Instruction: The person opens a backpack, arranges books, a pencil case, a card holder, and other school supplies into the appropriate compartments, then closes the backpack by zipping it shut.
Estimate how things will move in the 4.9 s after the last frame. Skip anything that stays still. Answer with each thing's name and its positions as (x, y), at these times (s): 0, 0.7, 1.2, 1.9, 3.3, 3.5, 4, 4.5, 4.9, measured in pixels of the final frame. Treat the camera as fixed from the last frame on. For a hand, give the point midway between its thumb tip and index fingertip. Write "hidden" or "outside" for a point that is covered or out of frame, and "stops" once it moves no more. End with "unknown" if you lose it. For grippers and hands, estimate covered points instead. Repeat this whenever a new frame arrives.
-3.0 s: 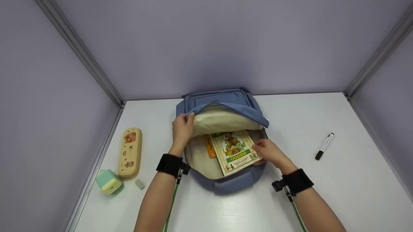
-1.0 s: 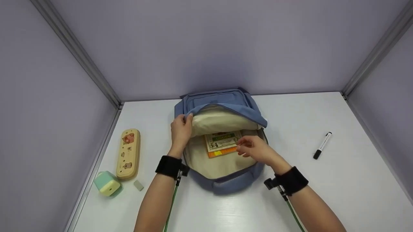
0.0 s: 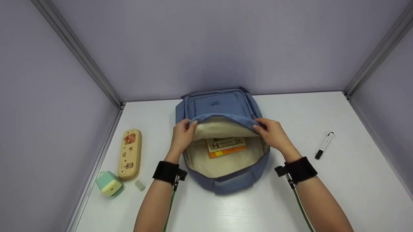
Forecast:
left hand: (195, 124) (200, 146) (216, 151) unknown
right hand: (253, 123) (257, 142) (256, 156) (256, 164) (273, 133) (274, 135) (277, 135) (277, 142) (279, 152)

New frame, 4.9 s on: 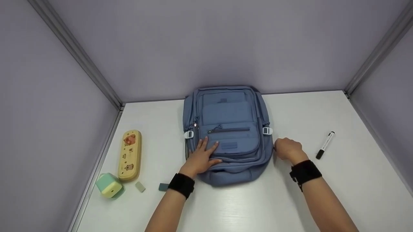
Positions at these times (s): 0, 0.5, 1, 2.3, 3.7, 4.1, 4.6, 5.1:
right hand: (280, 152) (279, 159) (279, 159) (245, 175) (238, 168) (243, 163) stops

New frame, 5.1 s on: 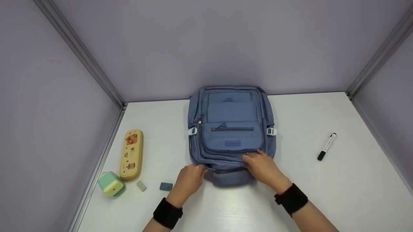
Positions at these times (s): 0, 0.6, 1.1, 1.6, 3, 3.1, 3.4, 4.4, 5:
left hand: (205, 171) (189, 162) (184, 152) (185, 145) (186, 130) (186, 130) (188, 128) (198, 125) (198, 126)
right hand: (245, 163) (246, 163) (246, 164) (247, 166) (250, 168) (250, 168) (251, 168) (244, 165) (240, 151)

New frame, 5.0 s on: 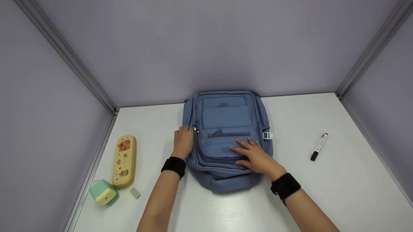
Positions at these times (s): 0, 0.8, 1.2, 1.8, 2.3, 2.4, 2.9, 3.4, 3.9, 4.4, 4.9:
left hand: (192, 130) (194, 142) (195, 151) (196, 162) (198, 171) (198, 171) (205, 173) (211, 164) (214, 162) (212, 162) (207, 162)
right hand: (234, 154) (234, 154) (234, 154) (234, 154) (234, 153) (234, 153) (233, 153) (231, 155) (211, 169) (209, 165) (212, 167)

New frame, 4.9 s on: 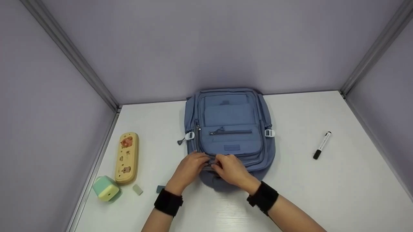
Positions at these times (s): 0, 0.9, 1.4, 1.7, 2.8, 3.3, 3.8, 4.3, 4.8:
left hand: (209, 160) (208, 161) (208, 161) (208, 160) (225, 162) (230, 164) (229, 165) stops
right hand: (214, 165) (241, 168) (257, 166) (264, 164) (264, 159) (266, 158) (269, 152) (270, 140) (268, 138)

